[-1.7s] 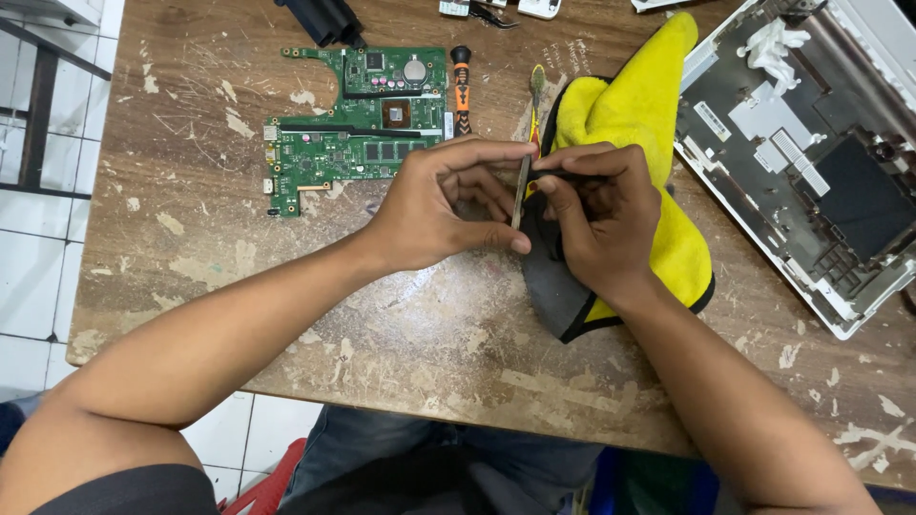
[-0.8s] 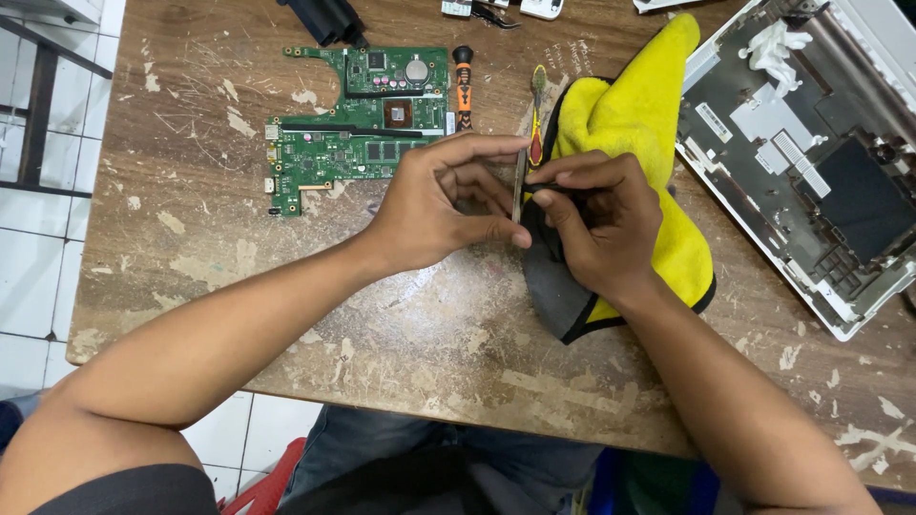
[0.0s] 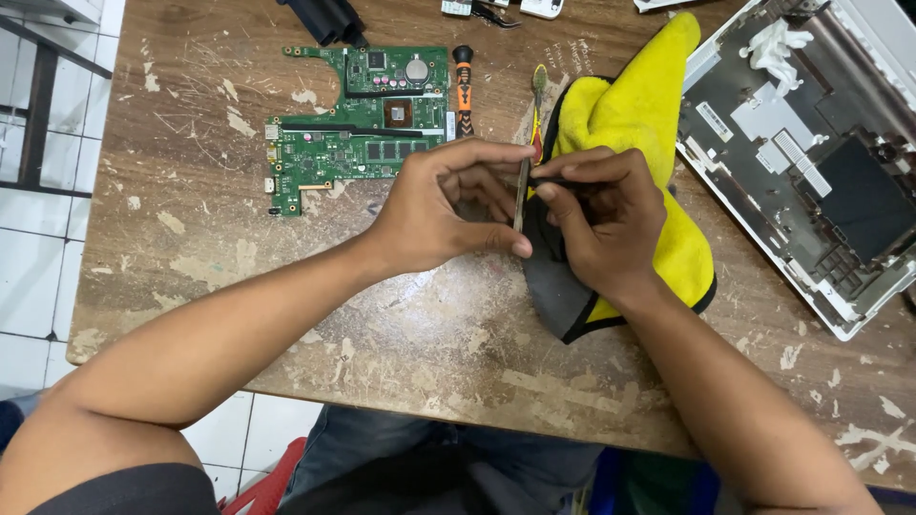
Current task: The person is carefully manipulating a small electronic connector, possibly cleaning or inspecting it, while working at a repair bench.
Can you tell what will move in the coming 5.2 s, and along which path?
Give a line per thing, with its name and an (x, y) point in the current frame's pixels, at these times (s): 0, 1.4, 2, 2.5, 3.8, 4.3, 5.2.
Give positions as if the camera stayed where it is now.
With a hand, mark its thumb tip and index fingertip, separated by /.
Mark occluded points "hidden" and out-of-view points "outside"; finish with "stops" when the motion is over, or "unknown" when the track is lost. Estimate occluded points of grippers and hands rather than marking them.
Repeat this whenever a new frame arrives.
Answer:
thin flat metal-edged component: (522, 196) (525, 205) (519, 186) (521, 190) (523, 194) (526, 205) (519, 174)
small black tool: (561, 182) (569, 177) (559, 187) (564, 178) (562, 189) (572, 176) (587, 170)
left hand: (529, 258)/(527, 156) (527, 263)/(534, 163) (525, 244)/(522, 142) (528, 245)/(532, 150) (528, 254)/(527, 153) (527, 261)/(533, 165) (518, 208)/(526, 131)
right hand: (543, 183)/(570, 180) (550, 176)/(575, 171) (542, 187)/(566, 183) (549, 176)/(574, 175) (541, 188)/(568, 184) (550, 172)/(577, 169) (576, 165)/(603, 158)

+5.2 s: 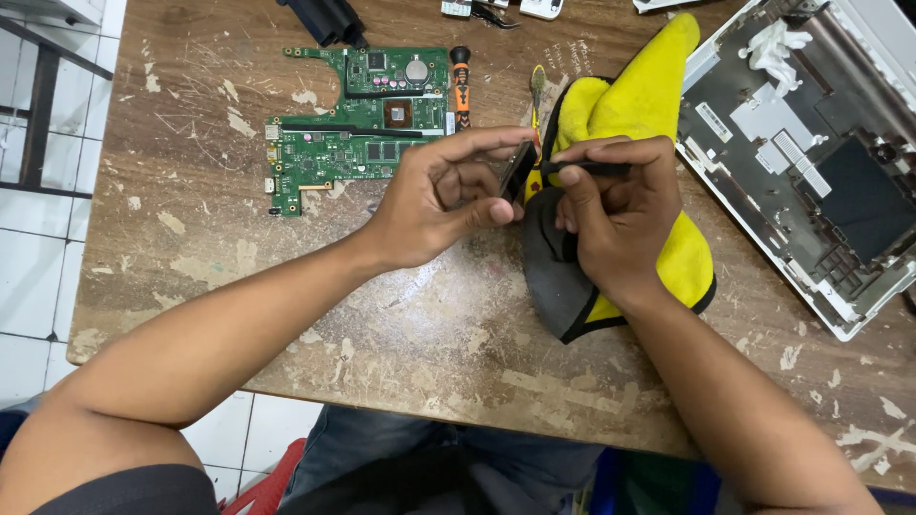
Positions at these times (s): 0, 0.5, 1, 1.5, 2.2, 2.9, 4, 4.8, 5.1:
thin flat metal-edged component: (518, 173) (526, 193) (522, 186) (525, 205) (517, 166) (513, 171) (518, 181) (515, 167) (518, 181)
small black tool: (587, 169) (589, 171) (575, 185) (573, 175) (580, 173) (561, 198) (565, 185) (562, 194) (565, 186)
left hand: (517, 207)/(525, 130) (528, 257)/(534, 143) (529, 249)/(525, 139) (530, 266)/(536, 161) (525, 223)/(516, 124) (527, 227)/(513, 125) (529, 239)/(519, 135) (526, 220)/(508, 123) (529, 237)/(518, 131)
right hand: (575, 164)/(602, 157) (573, 164)/(601, 156) (547, 179)/(575, 174) (559, 170)/(585, 174) (566, 168)/(591, 166) (534, 197)/(564, 192) (543, 185)/(575, 180) (537, 196)/(574, 177) (540, 189)/(583, 172)

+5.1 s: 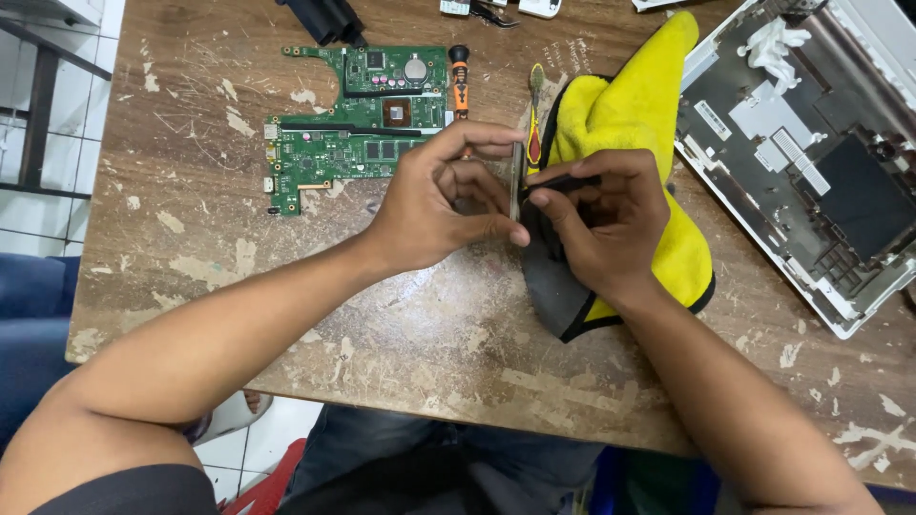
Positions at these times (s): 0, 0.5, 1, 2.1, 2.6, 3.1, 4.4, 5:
thin flat metal-edged component: (517, 180) (515, 175) (521, 188) (527, 197) (521, 186) (524, 194) (524, 200) (523, 183)
small black tool: (564, 185) (582, 171) (569, 181) (581, 167) (568, 181) (580, 168) (576, 169) (594, 154)
left hand: (528, 235)/(517, 130) (535, 233)/(517, 128) (529, 253)/(526, 143) (529, 262)/(534, 154) (527, 249)/(524, 142) (525, 256)/(530, 153) (526, 263)/(528, 161) (524, 248)/(525, 140)
right hand: (539, 188)/(582, 171) (564, 177)/(601, 153) (544, 182)/(588, 162) (557, 166)/(601, 151) (546, 180)/(588, 166) (557, 167)/(606, 150) (556, 169)/(600, 154) (579, 151)/(625, 130)

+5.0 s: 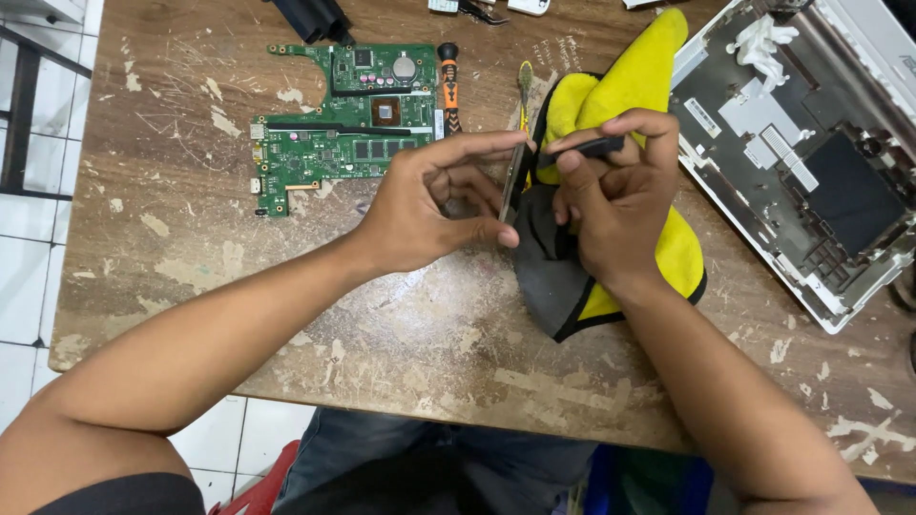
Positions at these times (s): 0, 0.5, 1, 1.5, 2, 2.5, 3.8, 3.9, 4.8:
small black tool: (584, 152) (566, 166) (572, 161) (561, 168) (570, 161) (558, 176) (557, 180) (557, 178) (587, 152)
left hand: (515, 247)/(514, 139) (514, 251)/(516, 148) (517, 262)/(524, 154) (518, 240)/(512, 136) (517, 255)/(519, 146) (516, 238)/(511, 137) stops
right hand: (569, 149)/(614, 128) (542, 167)/(591, 147) (550, 165)/(604, 144) (540, 175)/(591, 138) (549, 162)/(603, 134) (531, 179)/(587, 139) (529, 184)/(584, 142) (532, 183)/(585, 143) (567, 150)/(621, 125)

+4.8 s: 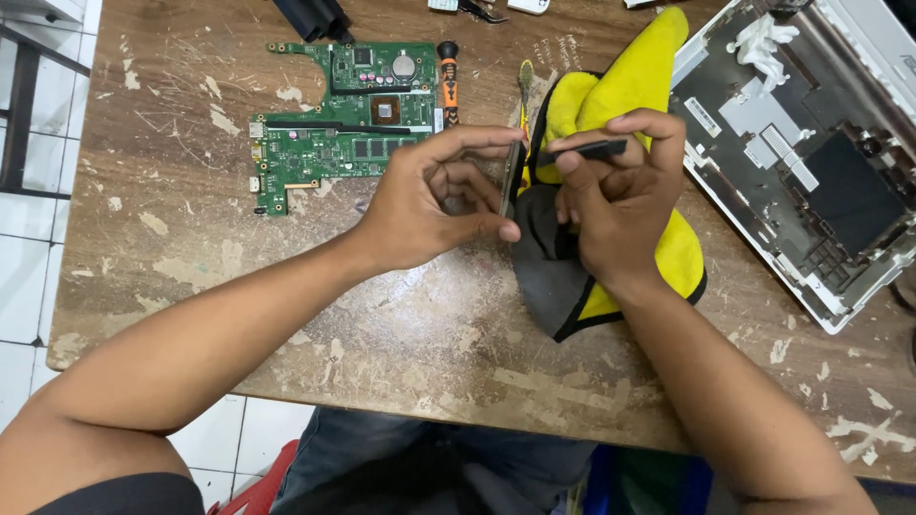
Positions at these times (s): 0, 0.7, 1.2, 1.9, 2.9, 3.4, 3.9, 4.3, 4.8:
small black tool: (587, 152) (558, 174) (557, 176) (562, 169) (556, 176) (564, 165) (563, 164) (580, 155) (560, 170)
left hand: (513, 238)/(511, 137) (517, 249)/(516, 145) (517, 247)/(515, 143) (518, 255)/(519, 151) (517, 241)/(511, 137) (518, 257)/(518, 154) (516, 252)/(521, 159) (515, 237)/(513, 143) (515, 248)/(513, 148)
right hand: (568, 149)/(621, 124) (531, 181)/(582, 140) (530, 183)/(576, 146) (536, 172)/(586, 143) (527, 181)/(580, 142) (546, 168)/(595, 140) (545, 169)/(594, 143) (564, 153)/(612, 130) (535, 172)/(584, 139)

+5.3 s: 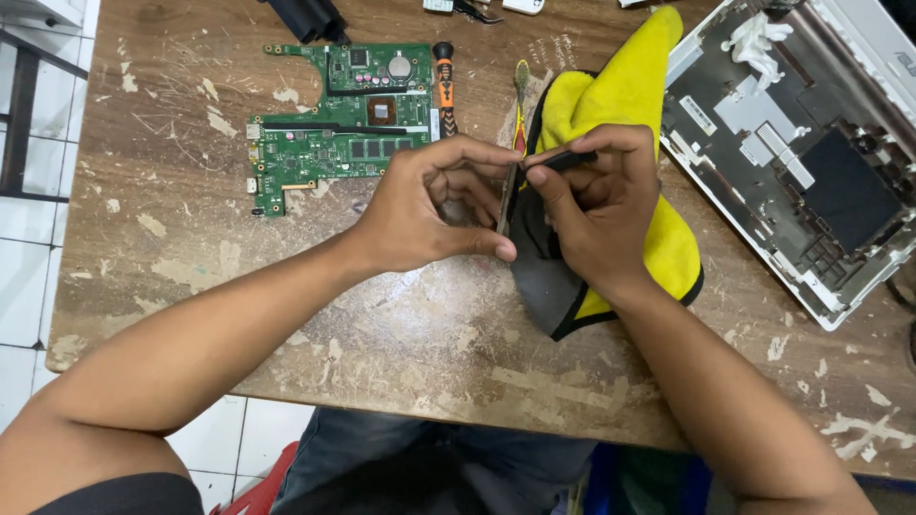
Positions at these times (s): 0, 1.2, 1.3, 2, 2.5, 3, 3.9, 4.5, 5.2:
thin flat metal-edged component: (508, 199) (509, 185) (506, 181) (507, 189) (511, 175) (503, 165) (500, 175) stops
small black tool: (561, 162) (560, 162) (555, 169) (556, 172) (567, 152) (557, 173) (549, 187) (549, 178) (547, 188)
left hand: (511, 257)/(512, 160) (513, 246)/(511, 141) (513, 240)/(509, 137) (514, 251)/(511, 147) (515, 239)/(508, 133) (515, 223)/(500, 119) (510, 226)/(496, 136) (515, 232)/(503, 139) (513, 229)/(495, 138)
right hand: (539, 164)/(584, 142) (534, 166)/(587, 128) (527, 178)/(581, 136) (522, 179)/(581, 136) (547, 159)/(592, 119) (528, 181)/(573, 153) (520, 193)/(566, 174) (520, 185)/(568, 163) (521, 195)/(567, 171)

